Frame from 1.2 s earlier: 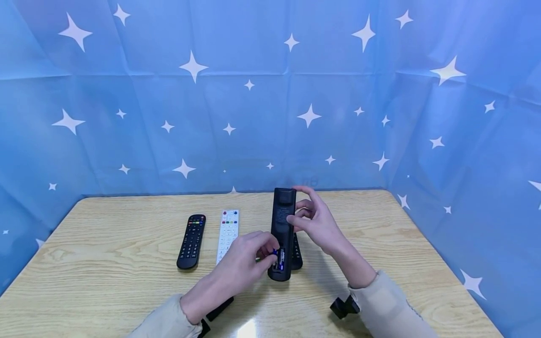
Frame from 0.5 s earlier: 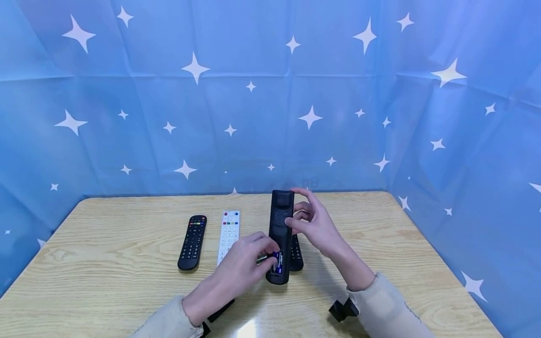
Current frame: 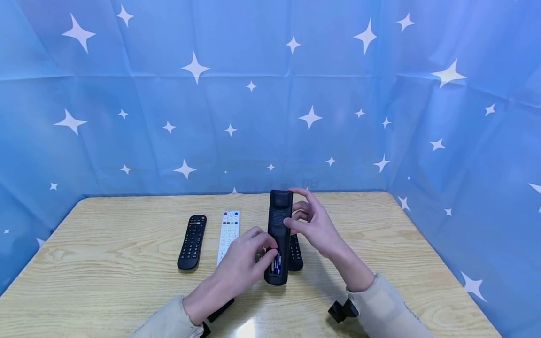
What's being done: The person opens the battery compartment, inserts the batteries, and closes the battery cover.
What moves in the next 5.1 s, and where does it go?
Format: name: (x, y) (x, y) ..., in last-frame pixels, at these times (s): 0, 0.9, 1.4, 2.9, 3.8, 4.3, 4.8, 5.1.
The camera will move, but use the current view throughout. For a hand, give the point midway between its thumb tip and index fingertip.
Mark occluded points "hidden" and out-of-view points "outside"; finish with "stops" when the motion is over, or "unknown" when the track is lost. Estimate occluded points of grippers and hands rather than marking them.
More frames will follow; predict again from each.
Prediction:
left hand: (283, 252) (280, 240) (280, 240) (281, 246) (282, 249) (281, 250) (271, 253) (264, 266)

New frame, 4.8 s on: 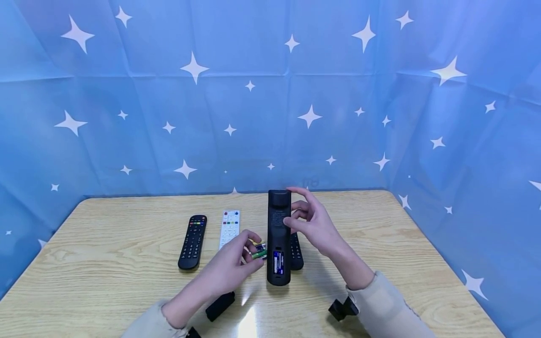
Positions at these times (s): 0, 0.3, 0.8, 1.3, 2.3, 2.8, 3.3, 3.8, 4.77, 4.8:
black battery cover: (221, 306) (221, 306) (221, 306) (221, 306) (223, 305) (222, 306) (224, 304) (229, 298) (252, 270) (253, 270)
left hand: (270, 253) (264, 266) (249, 289) (239, 295) (234, 302) (233, 302) (233, 302) (236, 299) (266, 266) (266, 266)

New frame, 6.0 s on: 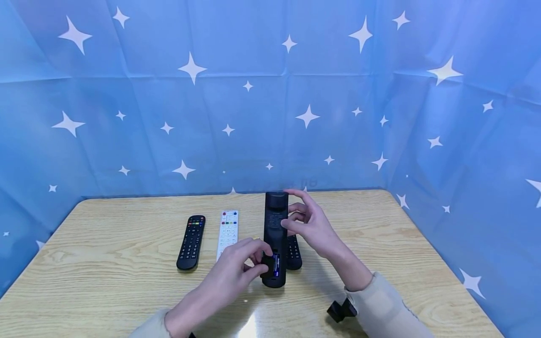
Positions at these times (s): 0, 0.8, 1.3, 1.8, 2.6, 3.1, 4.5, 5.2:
left hand: (275, 264) (281, 265) (281, 261) (279, 260) (274, 249) (275, 251) (273, 248) (279, 253)

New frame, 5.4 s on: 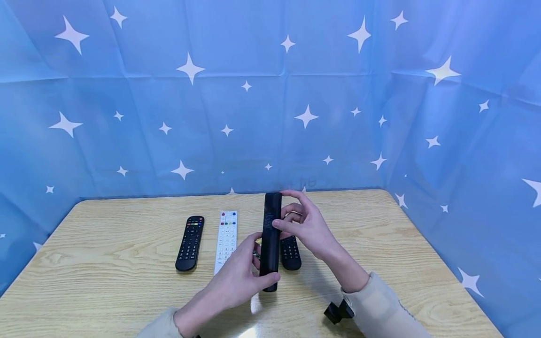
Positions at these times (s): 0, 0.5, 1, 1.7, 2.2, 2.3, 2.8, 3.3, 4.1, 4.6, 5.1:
large black remote control: (270, 241) (269, 241) (270, 237) (272, 238) (282, 237) (284, 237) (296, 236) (307, 236) (319, 243) stops
left hand: (278, 253) (278, 252) (278, 248) (282, 248) (279, 254) (279, 256) (277, 261) (277, 265) (277, 269) stops
right hand: (283, 207) (281, 211) (280, 210) (280, 209) (286, 209) (287, 209) (295, 210) (305, 211) (314, 219) stops

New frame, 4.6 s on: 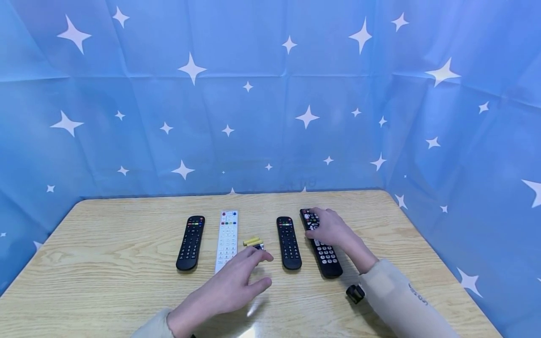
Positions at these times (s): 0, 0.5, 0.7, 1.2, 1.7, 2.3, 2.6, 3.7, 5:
small black remote control: (288, 243) (288, 243) (288, 243) (288, 243) (288, 243) (292, 242) (292, 243) (286, 239) (279, 230)
left hand: (279, 271) (279, 272) (279, 272) (280, 275) (280, 277) (282, 278) (282, 279) (282, 270) (281, 249)
right hand: (315, 221) (315, 222) (311, 221) (292, 226) (286, 224) (288, 224) (289, 224) (281, 217) (280, 207)

